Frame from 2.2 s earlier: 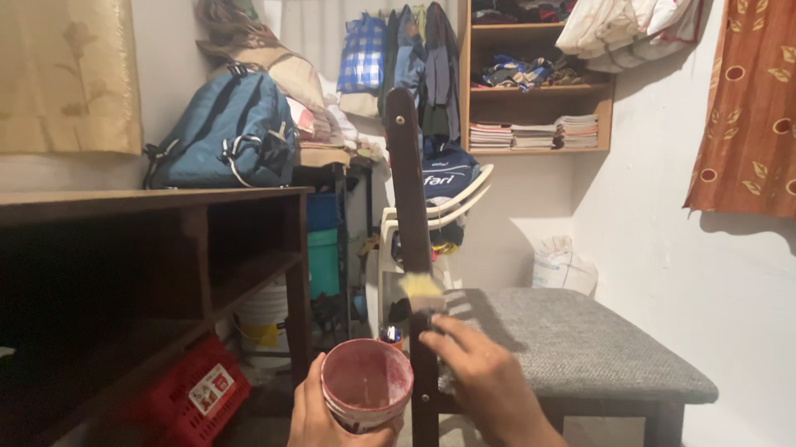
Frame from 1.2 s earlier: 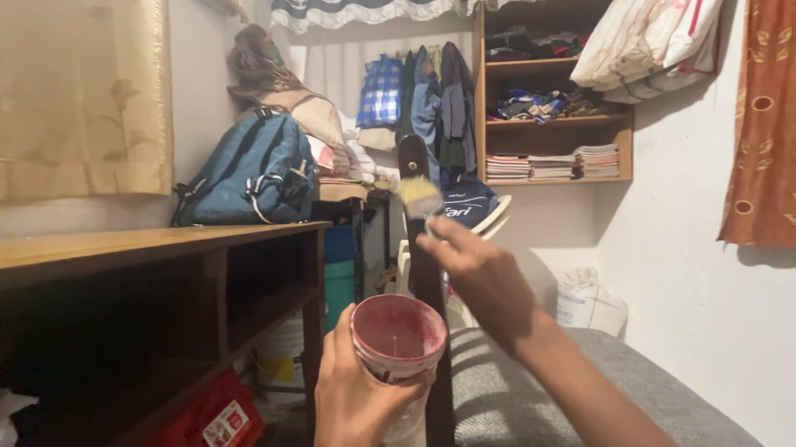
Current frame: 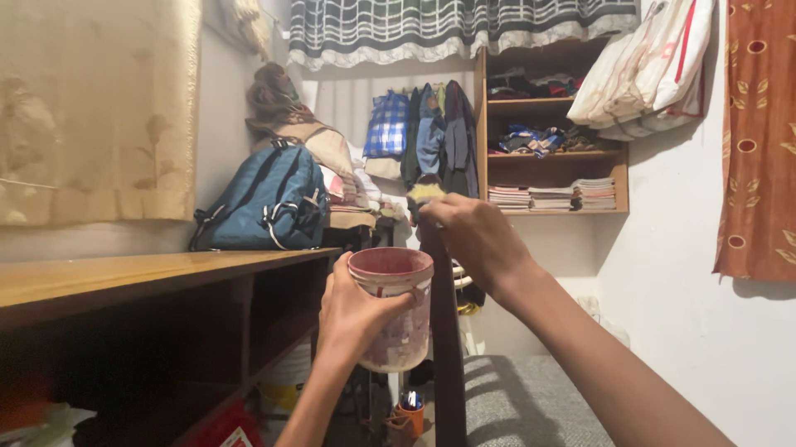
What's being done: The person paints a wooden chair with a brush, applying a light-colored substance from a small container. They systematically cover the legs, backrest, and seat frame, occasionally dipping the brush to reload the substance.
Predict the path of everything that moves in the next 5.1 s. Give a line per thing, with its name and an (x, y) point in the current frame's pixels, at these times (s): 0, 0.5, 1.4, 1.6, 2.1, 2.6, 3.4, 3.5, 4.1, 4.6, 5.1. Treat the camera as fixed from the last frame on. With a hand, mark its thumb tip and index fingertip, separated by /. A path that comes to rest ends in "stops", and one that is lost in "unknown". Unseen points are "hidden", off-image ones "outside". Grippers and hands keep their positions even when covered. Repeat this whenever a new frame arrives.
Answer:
paintbrush with yellow bristles: (434, 209) (445, 210) (450, 222) (454, 238) (452, 228) (457, 228) (465, 304) (463, 281) (468, 289) (465, 298) (463, 332)
small pink-stained plastic paint container: (392, 309) (384, 287) (373, 293) (381, 298) (385, 311) (387, 313) (376, 342) (376, 354) (386, 369) stops
left hand: (414, 299)/(356, 254) (401, 273)/(356, 240) (391, 276)/(346, 248) (399, 281)/(352, 250) (408, 295)/(360, 267) (410, 300)/(362, 267) (397, 328)/(350, 297) (397, 336)/(354, 308) (408, 358)/(352, 315) (411, 366)/(350, 317) (408, 367)/(344, 318)
right hand: (440, 233)/(429, 222) (445, 205)/(435, 191) (461, 228)/(446, 219) (461, 239)/(445, 227) (458, 249)/(446, 240) (469, 248)/(454, 235) (485, 310)/(463, 298) (484, 292)/(464, 276) (488, 312)/(472, 296) (481, 317)/(467, 300) (481, 345)/(464, 327)

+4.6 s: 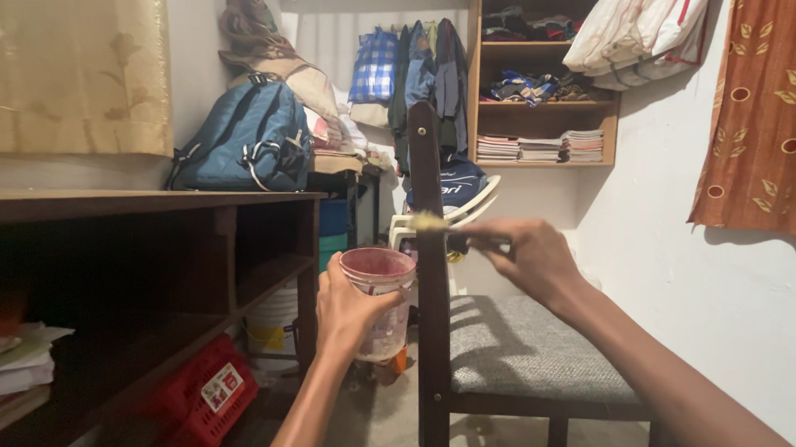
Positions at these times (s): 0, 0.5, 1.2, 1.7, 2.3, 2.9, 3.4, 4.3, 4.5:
paintbrush with yellow bristles: (458, 232) (453, 266) (451, 260) (451, 262) (459, 299) (457, 301) (459, 333) (453, 251) (453, 193)
small pink-stained plastic paint container: (378, 304) (375, 305) (375, 313) (376, 316) (375, 314) (372, 317) (377, 342) (393, 346) (389, 314)
left hand: (401, 298)/(340, 252) (398, 300)/(334, 253) (403, 305)/(333, 260) (404, 314)/(333, 266) (404, 308)/(332, 264) (403, 308)/(326, 268) (405, 339)/(332, 288) (417, 346)/(352, 290) (413, 314)/(351, 258)
right hand: (473, 251)/(459, 234) (471, 279)/(454, 262) (462, 276)/(450, 266) (469, 284)/(452, 275) (465, 317)/(456, 310) (473, 329)/(461, 320) (473, 362)/(463, 343) (472, 274)/(459, 261) (478, 217)/(460, 199)

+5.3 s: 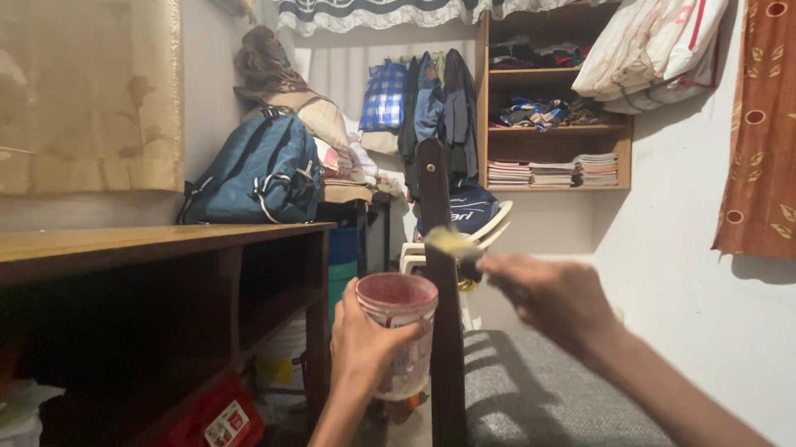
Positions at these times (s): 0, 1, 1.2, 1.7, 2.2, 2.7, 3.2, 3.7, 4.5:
paintbrush with yellow bristles: (474, 256) outside outside outside outside outside outside outside outside
small pink-stained plastic paint container: (397, 335) (397, 435) outside outside outside outside outside outside outside
left hand: (422, 328)/(350, 275) outside/(354, 381) outside/(363, 406) outside outside outside outside outside outside
right hand: (493, 284)/(482, 266) outside outside outside outside outside outside outside outside

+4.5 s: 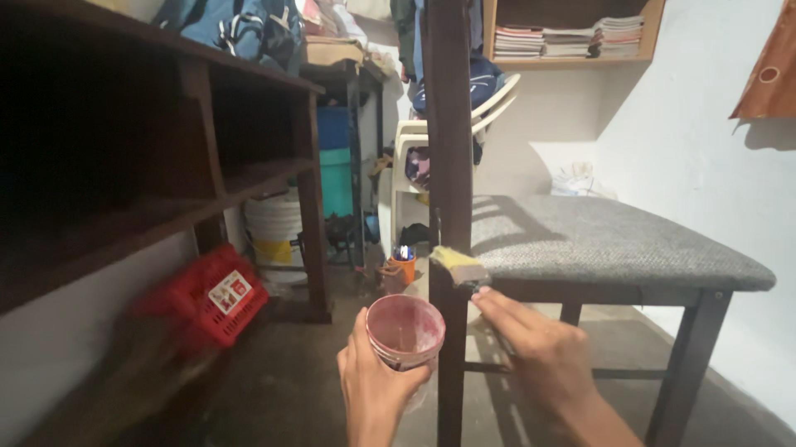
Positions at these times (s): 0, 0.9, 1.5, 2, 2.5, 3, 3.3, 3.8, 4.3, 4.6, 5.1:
paintbrush with yellow bristles: (473, 283) (507, 16) outside (490, 32) (453, 150) outside outside outside (485, 88) (480, 162) (482, 241)
small pink-stained plastic paint container: (404, 346) (405, 152) (401, 111) (404, 142) (418, 169) (402, 155) (394, 147) (400, 141) (394, 164) (403, 192) (415, 224)
left hand: (425, 369)/(362, 305) (437, 155)/(364, 83) (432, 96)/(365, 58) (433, 133)/(357, 77) (449, 189)/(370, 94) (430, 156)/(357, 81) (422, 148)/(352, 76) (425, 144)/(349, 62) (426, 170)/(340, 96) (437, 200)/(348, 126) (451, 236)/(358, 162)
right hand: (497, 330)/(477, 296) (538, 68)/(514, 29) outside (516, 47)/(501, 18) (453, 142)/(445, 147) outside outside outside (499, 122)/(490, 103) (519, 202)/(485, 178) (504, 283)/(479, 261)

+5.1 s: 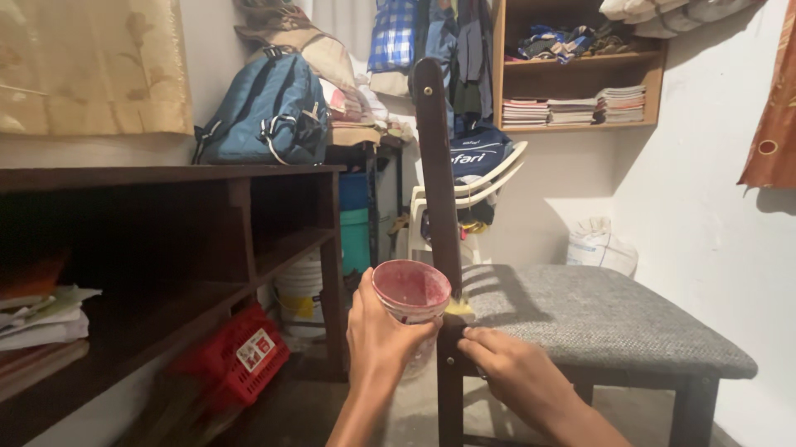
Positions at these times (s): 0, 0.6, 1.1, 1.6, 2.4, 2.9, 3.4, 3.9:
paintbrush with yellow bristles: (468, 325) (464, 371) (459, 408) (466, 419) outside (471, 365) (469, 237) (459, 128)
small pink-stained plastic paint container: (410, 314) (414, 331) (403, 402) (398, 406) (410, 443) (417, 402) (420, 328) (409, 251)
left hand: (439, 325)/(367, 263) (441, 344)/(371, 282) (429, 418)/(362, 358) (423, 423)/(358, 362) outside/(371, 398) (440, 421)/(380, 356) (437, 345)/(383, 277) (429, 256)/(377, 199)
right hand: (485, 362)/(465, 343) (471, 415)/(461, 397) outside/(456, 427) outside/(469, 442) outside (485, 384)/(475, 358) (478, 244)/(469, 227) (472, 138)/(459, 117)

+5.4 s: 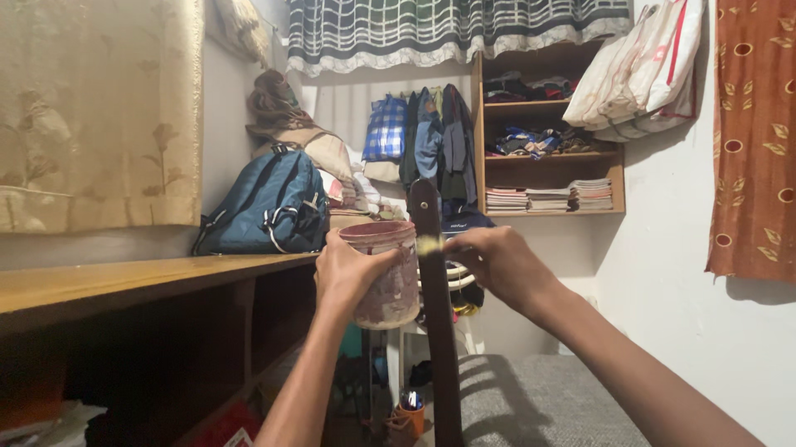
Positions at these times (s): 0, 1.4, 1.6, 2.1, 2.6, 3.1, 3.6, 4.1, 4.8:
paintbrush with yellow bristles: (450, 247) (598, 374) (597, 379) (605, 370) (580, 376) (589, 390) (640, 390) (703, 444) outside
small pink-stained plastic paint container: (382, 274) (518, 346) (522, 349) (533, 347) (518, 367) (527, 381) stops
dark wooden chair with grey cushioned seat: (519, 418) (513, 425) (510, 426) (504, 425) (498, 428) (502, 430) (499, 431) (492, 435) (489, 440)
left hand: (401, 254)/(353, 237) (462, 317)/(404, 302) (448, 327)/(412, 308) (437, 329)/(414, 315) (431, 329)/(413, 315) (435, 320)/(399, 290) (434, 335)/(400, 304) (444, 340)/(426, 313) (420, 329)/(381, 315)
right hand: (454, 259)/(446, 251) (528, 323)/(536, 296) (531, 327)/(538, 307) (544, 325)/(552, 315) (527, 345)/(531, 329) (534, 365)/(538, 342) (606, 376)/(609, 362) (663, 437)/(693, 443) outside

